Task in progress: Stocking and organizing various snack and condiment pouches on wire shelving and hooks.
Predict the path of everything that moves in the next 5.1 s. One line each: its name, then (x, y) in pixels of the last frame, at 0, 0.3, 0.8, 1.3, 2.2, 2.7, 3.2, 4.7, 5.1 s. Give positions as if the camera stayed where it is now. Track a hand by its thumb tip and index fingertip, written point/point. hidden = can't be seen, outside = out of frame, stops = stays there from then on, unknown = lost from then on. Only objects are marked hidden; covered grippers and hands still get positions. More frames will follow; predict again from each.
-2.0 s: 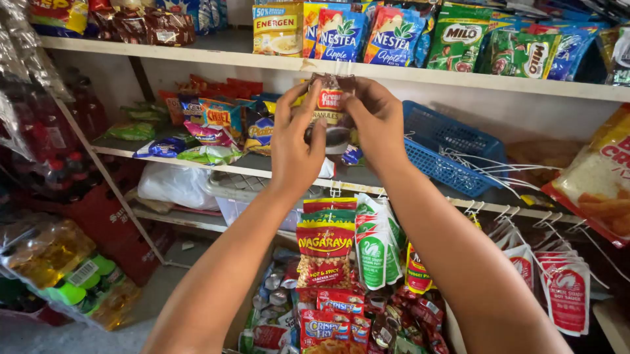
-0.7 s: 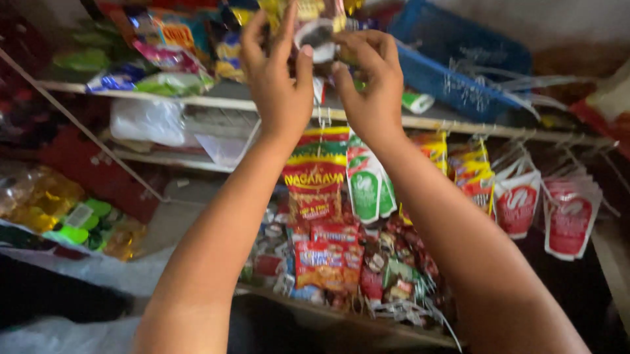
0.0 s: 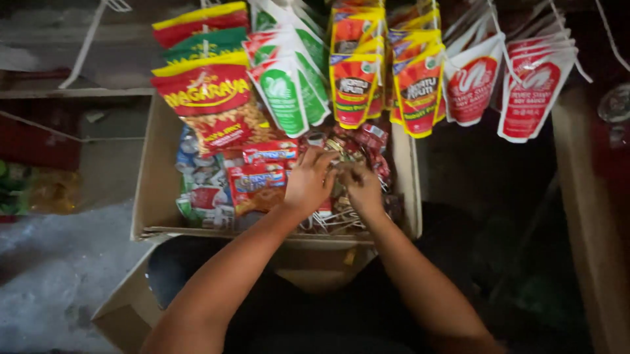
brown Great Taste coffee pouch: hidden hidden (328, 184) (292, 184) (10, 38) hidden hidden hidden hidden
left hand: (332, 171)/(337, 153) (310, 181)/(322, 160) (329, 173)/(317, 168) (283, 145)/(272, 153) (27, 94)/outside unknown
right hand: (343, 172)/(339, 167) (336, 190)/(335, 174) (319, 194)/(326, 171) (302, 190)/(294, 162) outside unknown

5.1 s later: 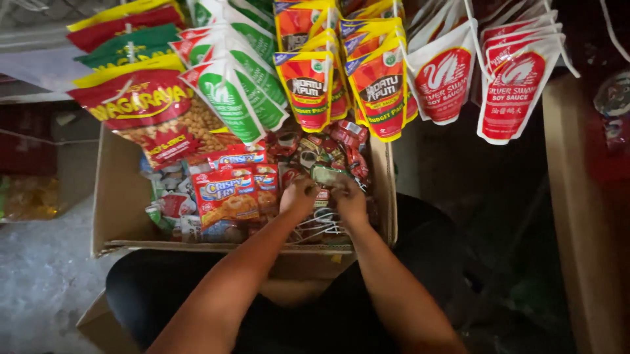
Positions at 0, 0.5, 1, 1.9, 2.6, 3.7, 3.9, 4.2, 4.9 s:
brown Great Taste Granules coffee pouch: hidden (288, 188) outside hidden hidden hidden hidden hidden hidden
left hand: (320, 188)/(314, 184) (272, 178)/(269, 172) unknown
right hand: (333, 190)/(336, 175) (301, 171)/(296, 170) outside unknown

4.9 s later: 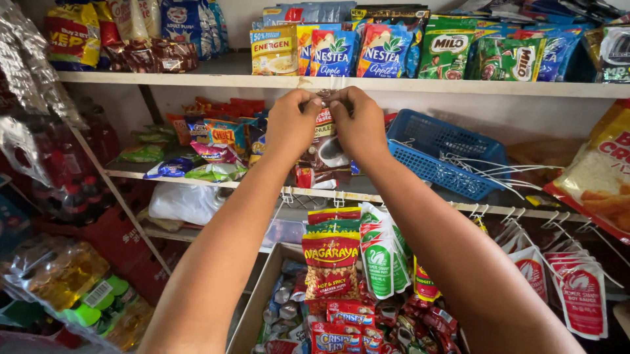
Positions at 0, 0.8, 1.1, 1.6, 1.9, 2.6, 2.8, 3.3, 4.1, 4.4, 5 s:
red Nescafe coffee sachet: hidden hidden hidden hidden hidden hidden hidden (418, 346) (302, 284) (278, 278) (269, 252)
left hand: (319, 100)/(314, 101) (324, 129)/(307, 108) (350, 229)/(347, 216) (411, 347)/(410, 344) outside/(407, 345) (399, 343)/(406, 328) (397, 341)/(401, 336) (394, 353)/(392, 337) (300, 280)/(288, 276) (272, 263)/(266, 260) (253, 232)/(253, 231)
right hand: (334, 102)/(333, 100) (348, 135)/(356, 119) (379, 228)/(381, 218) (431, 348)/(426, 353) outside outside/(436, 349) outside/(440, 346) (453, 352)/(448, 350) (341, 279)/(329, 274) (284, 265)/(282, 258) (273, 245)/(273, 241)

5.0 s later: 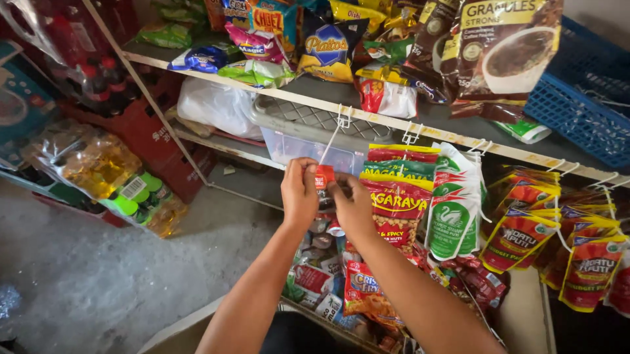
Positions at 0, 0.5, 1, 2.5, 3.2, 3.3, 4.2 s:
red Nescafe coffee sachet: (325, 191) (334, 167) (331, 141) stops
small brown coffee sachet: hidden hidden hidden (438, 290) (317, 193) (312, 188) (328, 157)
left hand: (311, 166)/(312, 165) (329, 143)/(329, 137) (327, 163)/(319, 153) (426, 306)/(423, 275) (304, 176)/(302, 171) (297, 170)/(297, 166) (325, 145)/(314, 137)
right hand: (331, 183)/(331, 178) (330, 190)/(337, 161) (335, 195)/(340, 167) (446, 294)/(447, 279) (318, 188)/(321, 178) (312, 181)/(315, 171) (332, 185)/(338, 164)

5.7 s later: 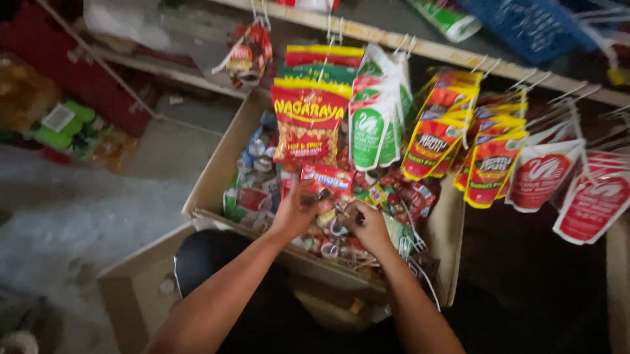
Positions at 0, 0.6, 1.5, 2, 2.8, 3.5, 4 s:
small brown coffee sachet: (331, 214) (283, 161) (230, 96) (239, 72) (227, 54) stops
left hand: (323, 207)/(313, 185) (270, 143)/(270, 136) (205, 70)/(207, 65) (228, 53)/(212, 40) (353, 218)/(357, 208) (369, 180)/(373, 171) (368, 233)/(374, 225)
right hand: (342, 219)/(347, 213) (294, 169)/(302, 154) (228, 84)/(229, 75) (247, 99)/(246, 75) (370, 213)/(371, 204) (372, 208)/(377, 196) (386, 207)/(381, 206)

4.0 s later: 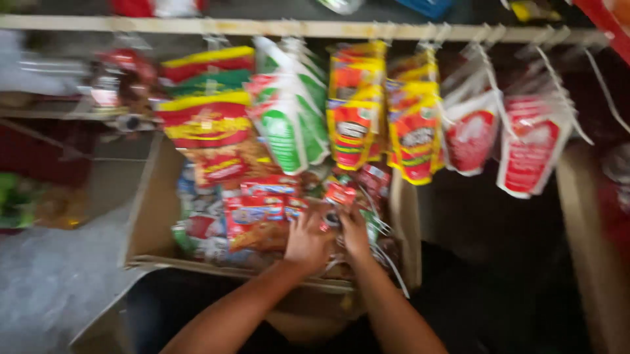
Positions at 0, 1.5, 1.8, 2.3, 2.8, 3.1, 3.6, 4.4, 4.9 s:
red Nescafe coffee sachet: (336, 205) (100, 125) (111, 117) (87, 119) stops
red Nescafe coffee sachet: hidden hidden hidden hidden hidden hidden (329, 207) (107, 215) (77, 167)
left hand: (325, 245)/(330, 235) (43, 116)/(41, 113) (69, 103)/(64, 97) (233, 241)/(229, 221) (302, 183)/(305, 169) (296, 182)/(303, 175) (321, 251)/(331, 239) (78, 195)/(80, 191) (11, 129)/(14, 125)
right hand: (341, 209)/(337, 208) (87, 130)/(89, 111) (108, 143)/(96, 108) (218, 216)/(216, 206) (325, 214)/(324, 204) (323, 212)/(322, 203) (335, 208)/(327, 207) (112, 208)/(110, 188) (63, 138)/(82, 123)

